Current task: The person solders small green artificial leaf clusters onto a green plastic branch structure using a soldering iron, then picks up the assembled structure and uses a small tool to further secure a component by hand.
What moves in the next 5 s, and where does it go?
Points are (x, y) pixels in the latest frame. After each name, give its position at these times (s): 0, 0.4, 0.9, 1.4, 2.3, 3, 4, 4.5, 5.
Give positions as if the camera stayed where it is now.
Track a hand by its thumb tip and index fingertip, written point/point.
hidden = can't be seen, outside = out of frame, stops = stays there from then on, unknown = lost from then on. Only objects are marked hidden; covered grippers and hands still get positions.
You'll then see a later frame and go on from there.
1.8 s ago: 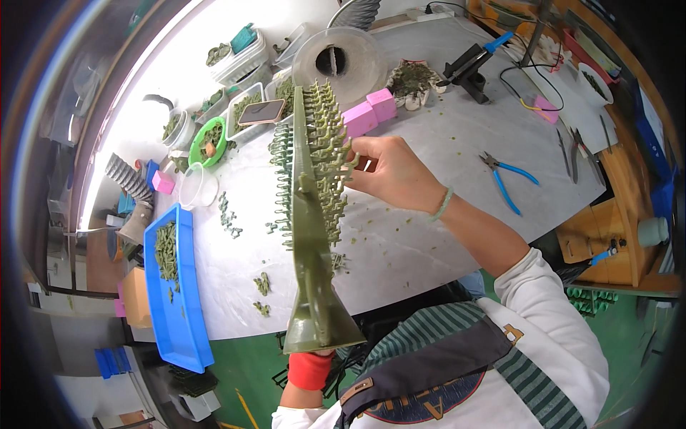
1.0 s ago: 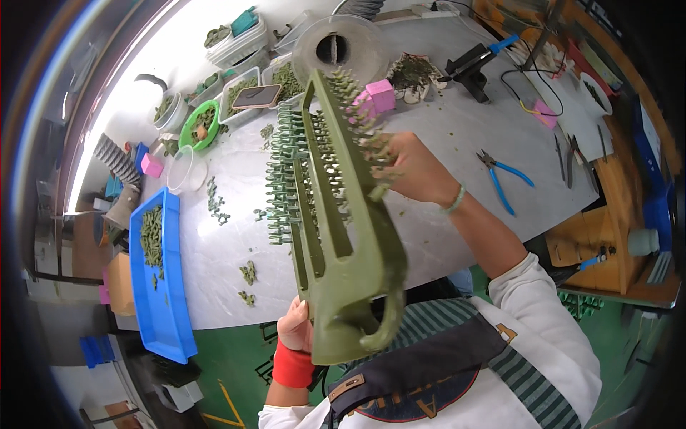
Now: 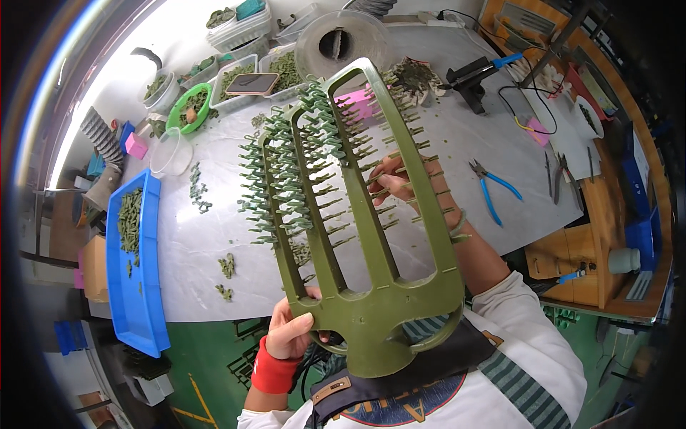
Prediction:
large olive-green branch frame: (359, 220) (359, 221) (349, 223) (356, 226) (314, 215) (287, 204) (285, 207) (284, 199) (282, 200)
left hand: (306, 317)/(320, 294) (304, 317)/(319, 294) (297, 315)/(313, 292) (302, 315)/(316, 293) (272, 293)/(287, 291) (270, 292)/(281, 303) (277, 296)/(282, 300) (265, 293)/(274, 301) (269, 280)/(274, 292)
right hand: (380, 177)/(374, 172) (384, 177)/(375, 174) (383, 188)/(378, 174) (380, 186)/(372, 185) (370, 182)/(365, 174) (364, 181)/(357, 168) (377, 187)/(373, 180) (471, 167)/(470, 164) (555, 180)/(555, 182)

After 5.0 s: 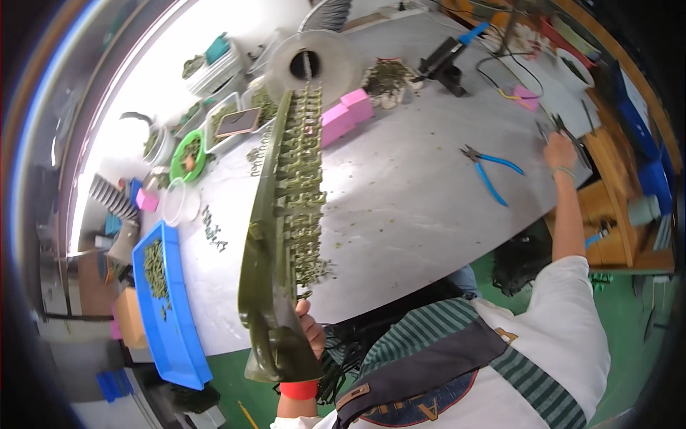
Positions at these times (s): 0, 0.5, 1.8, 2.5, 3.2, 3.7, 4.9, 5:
large olive-green branch frame: (281, 231) (245, 237) (263, 240) (330, 233) (336, 229) stops
thin metal scalpel: (542, 133) (520, 124) (347, 218) (384, 205) (391, 204) (395, 204) (381, 214) (381, 214)
left hand: (285, 306)/(291, 317) (273, 324)/(281, 318) (278, 320)/(288, 324) (291, 341)/(309, 317) (296, 344)/(310, 321) stops
right hand: (552, 141)/(553, 143) (517, 127)/(502, 116) (348, 229)/(331, 218) (402, 207)/(379, 205) (409, 211)/(390, 202) (410, 214)/(391, 205) (395, 226)/(385, 217) (394, 227)/(385, 216)

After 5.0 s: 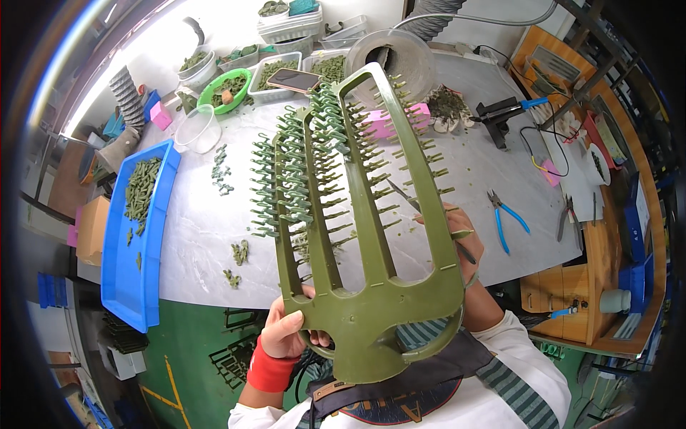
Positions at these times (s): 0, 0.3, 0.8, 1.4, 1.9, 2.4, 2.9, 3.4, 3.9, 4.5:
large olive-green branch frame: (358, 220) (357, 221) (357, 222) (357, 223) (337, 218) (402, 206) (406, 189) (396, 190) (408, 193) (408, 193)
thin metal scalpel: (432, 217) (442, 220) (442, 219) (443, 223) (514, 217) (544, 215) (550, 225) stops
left hand: (294, 316)/(315, 296) (294, 318)/(316, 298) (294, 317)/(315, 298) (294, 319)/(316, 300) (282, 299)/(298, 282) (361, 266)/(369, 257) (374, 250)/(378, 241) (374, 254)/(377, 248) (232, 201)/(226, 193) (226, 159)/(223, 157)
right hand: (439, 232)/(435, 220) (449, 231)/(446, 218) (447, 228)/(443, 216) (441, 233)/(435, 224) (517, 223)/(519, 210) (542, 239)/(539, 223) (541, 177)/(541, 172) (533, 89)/(534, 101) (557, 98)/(550, 92) (564, 116)/(556, 110)

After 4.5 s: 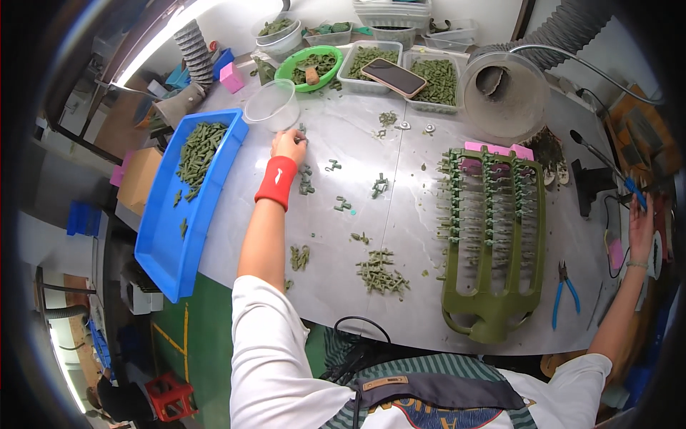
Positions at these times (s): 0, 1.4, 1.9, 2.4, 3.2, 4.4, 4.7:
blue-handled soldering iron: (620, 175) (612, 179) (623, 251) (587, 274) (589, 280) (584, 289) (588, 283)
small green leaf cluster: hidden (339, 141) (509, 213) (523, 219) (521, 220) hidden hidden
small green leaf cluster: hidden hidden hidden hidden hidden (343, 156) (516, 224)
left hand: (302, 142)/(299, 139) (340, 151)/(339, 140) (502, 219)/(505, 209) (518, 220)/(524, 213) (517, 220)/(526, 213) (344, 161)/(343, 154) (508, 228)/(513, 220)
right hand: (647, 201)/(642, 191) (633, 204)/(629, 195) (643, 277)/(638, 268) (613, 287)/(605, 281) (621, 290)/(613, 284) (620, 299)/(611, 295) (618, 293)/(609, 289)

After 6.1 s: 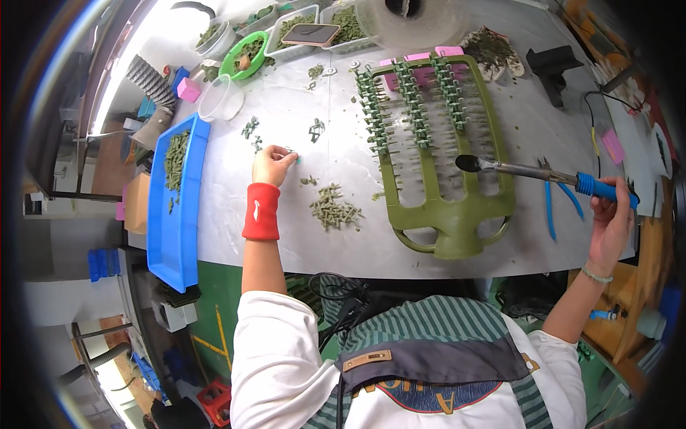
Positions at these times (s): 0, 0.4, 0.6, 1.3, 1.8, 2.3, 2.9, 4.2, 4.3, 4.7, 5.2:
blue-handled soldering iron: (560, 178) (565, 174) (561, 167) (553, 162) (560, 184) (569, 182) (557, 181) (600, 143) (608, 142) (567, 106) (554, 91)
small green leaf cluster: (290, 154) (399, 117) (461, 130) (463, 130) hidden hidden hidden hidden hidden hidden hidden
small green leaf cluster: hidden hidden hidden hidden hidden (258, 154) (332, 140) (394, 67) (395, 55) (470, 53) (472, 59)
left hand: (295, 154)/(285, 158) (381, 127)/(385, 116) (446, 133)/(448, 120) (452, 134)/(454, 125) (255, 143)/(245, 144) (263, 157)/(258, 152) (332, 151)/(333, 136) (390, 76)/(389, 62) (390, 62)/(386, 50) (462, 53)/(462, 45) (470, 58)/(469, 53)
right hand: (621, 183)/(608, 183) (623, 185)/(611, 182) (618, 177)/(605, 173) (611, 168)/(600, 163) (623, 182)/(610, 185) (628, 187)/(614, 186) (620, 185)/(607, 183) (650, 172)/(642, 163) (653, 171)/(646, 162) (618, 119)/(606, 117) (601, 102)/(587, 100)

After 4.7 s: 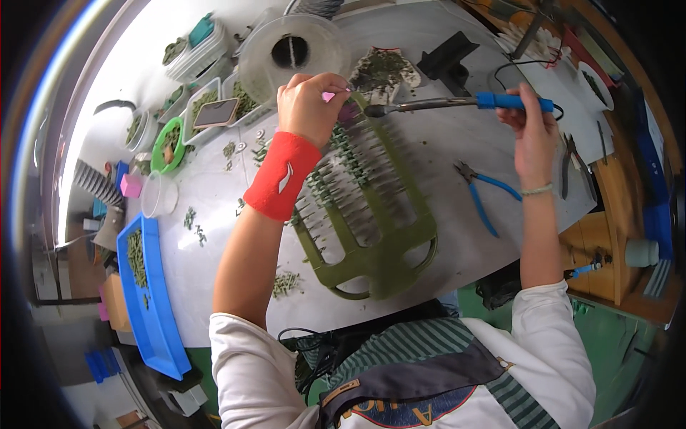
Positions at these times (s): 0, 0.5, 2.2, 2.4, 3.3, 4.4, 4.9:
blue-handled soldering iron: (466, 102) (449, 91) (491, 106) (492, 110) (454, 93) (487, 111) (482, 110)
small green leaf cluster: hidden hidden (206, 198) (197, 200) (361, 99) hidden hidden
small green leaf cluster: hidden hidden hidden hidden hidden (207, 198) (235, 146)
left hand: (344, 94)/(343, 85) (357, 93)/(356, 87) (208, 198)/(203, 202) (201, 199)/(196, 199) (357, 99)/(358, 89) (210, 199)/(207, 203) (230, 154)/(229, 147)
right hand: (527, 89)/(513, 93) (504, 80)/(490, 84) (552, 97)/(540, 97) (554, 101)/(541, 100) (509, 80)/(495, 85) (547, 97)/(535, 97) (542, 96)/(528, 100)

